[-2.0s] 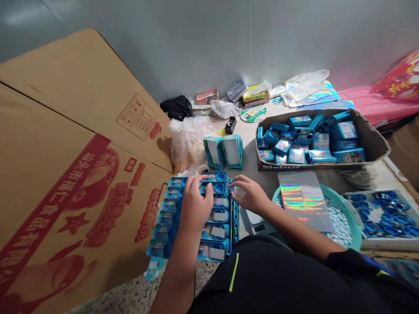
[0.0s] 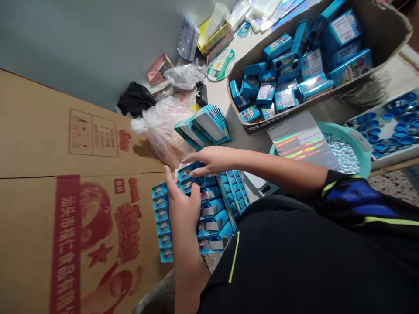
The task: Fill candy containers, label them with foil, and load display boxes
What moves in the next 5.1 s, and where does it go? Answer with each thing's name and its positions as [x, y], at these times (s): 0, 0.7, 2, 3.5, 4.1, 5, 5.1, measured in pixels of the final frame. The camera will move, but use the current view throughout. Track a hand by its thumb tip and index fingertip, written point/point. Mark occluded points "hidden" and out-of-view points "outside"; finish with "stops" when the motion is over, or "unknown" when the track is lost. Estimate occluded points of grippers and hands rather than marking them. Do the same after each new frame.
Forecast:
small foil label strip: hidden hidden hidden hidden hidden [240, 166] [217, 188]
right hand: [190, 176]/[185, 169] [203, 148]/[205, 156] [197, 170]/[189, 162] [211, 179]/[200, 179] [211, 177]/[211, 181] [240, 172]/[238, 170] [226, 196]/[215, 190]

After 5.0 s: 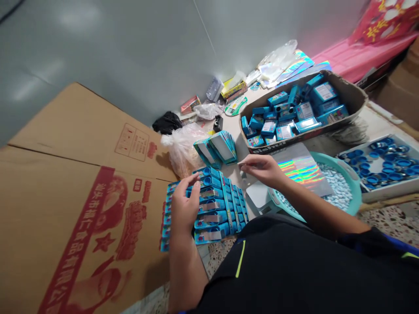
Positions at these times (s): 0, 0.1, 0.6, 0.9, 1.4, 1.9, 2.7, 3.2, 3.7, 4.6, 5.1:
holographic foil label sheet: [302, 171] [302, 171] [302, 171] [302, 171] [302, 171] [302, 171] [292, 168] [291, 168] [288, 174] [288, 183] [292, 177]
small foil label strip: [241, 166] [223, 175] [209, 179] [199, 173] [205, 173] [208, 174] hidden hidden hidden hidden hidden
left hand: [199, 181]/[200, 174] [208, 186]/[208, 178] [203, 180]/[206, 180] [193, 171]/[193, 170] [200, 170]/[198, 170] [200, 172]/[202, 174] [189, 187]/[191, 180] [267, 206]/[268, 193] [305, 196]/[333, 188] [297, 241]/[308, 223] [256, 232]/[257, 232]
right hand: [240, 168]/[239, 170] [228, 181]/[221, 177] [214, 191]/[201, 172] [204, 177]/[203, 169] [211, 171]/[209, 164] [212, 170]/[212, 165] [284, 169]/[283, 159] [311, 170]/[314, 169] [325, 208]/[311, 200] [322, 243]/[311, 232] [329, 210]/[330, 195]

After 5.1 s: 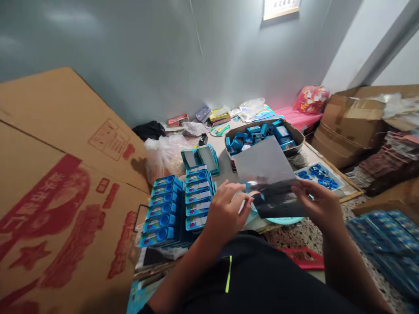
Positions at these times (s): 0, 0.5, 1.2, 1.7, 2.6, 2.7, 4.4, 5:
holographic foil label sheet: [268, 177] [271, 182] [274, 187] [274, 187] [274, 187] [274, 187] [278, 183] [283, 181]
row of blue candy containers: [198, 198] [198, 198] [198, 198] [198, 198] [207, 193] [222, 177] hidden [227, 177]
small foil label strip: [243, 206] [201, 175] [200, 170] [196, 173] hidden hidden hidden hidden
left hand: [249, 200]/[249, 201] [201, 175]/[196, 177] [199, 174]/[194, 171] [195, 176]/[189, 166] unknown

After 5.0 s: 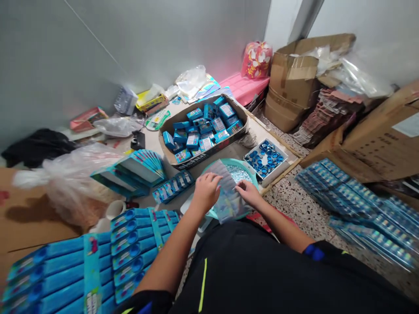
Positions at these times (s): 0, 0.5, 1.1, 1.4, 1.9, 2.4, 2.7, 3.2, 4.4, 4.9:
holographic foil label sheet: [225, 190] [221, 199] [198, 226] [203, 211] [201, 229] [201, 229] [201, 229] [201, 229] [216, 210] [215, 210]
small foil label strip: hidden hidden hidden [164, 261] [132, 288] [145, 293] [147, 289] [143, 289] hidden hidden
left hand: [220, 188]/[224, 177] [213, 188]/[217, 186] [200, 227]/[204, 222] [152, 264]/[155, 262] [118, 292]/[120, 295] [136, 291]/[138, 299] [139, 286]/[141, 294] [127, 296]/[115, 293] [139, 285]/[131, 296] [133, 289]/[124, 296]

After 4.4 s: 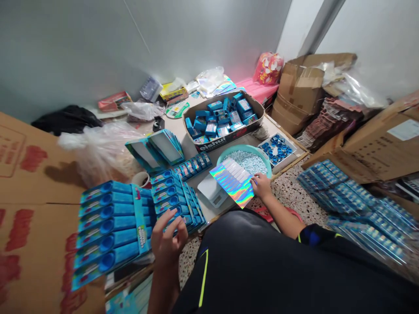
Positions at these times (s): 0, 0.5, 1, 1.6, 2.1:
small foil label strip: hidden hidden hidden [253, 180] [170, 223]
left hand: [181, 219]/[180, 220] [175, 222]/[173, 220] [194, 218]/[197, 214] [203, 226]/[206, 225] [180, 228]/[161, 218]
right hand: [252, 181]/[251, 180] [250, 181]/[251, 177] [245, 186]/[250, 188] [249, 178]/[257, 182] [182, 246]/[177, 226]

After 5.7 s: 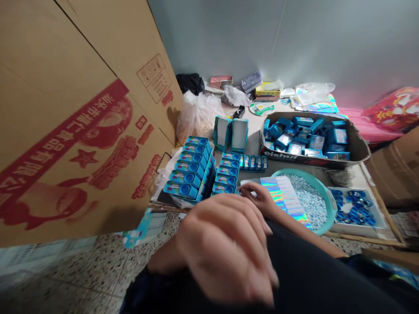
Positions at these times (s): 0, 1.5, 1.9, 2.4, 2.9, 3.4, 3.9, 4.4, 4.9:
small foil label strip: hidden [236, 189] [229, 191] [229, 196] [226, 192] hidden hidden hidden hidden
right hand: [242, 192]/[240, 194] [241, 192]/[239, 188] [235, 194]/[237, 192] [237, 192]/[242, 192] [232, 191]/[240, 194] [303, 202]/[304, 202] [299, 210]/[304, 211] [300, 211]/[301, 215] [298, 220]/[306, 230]

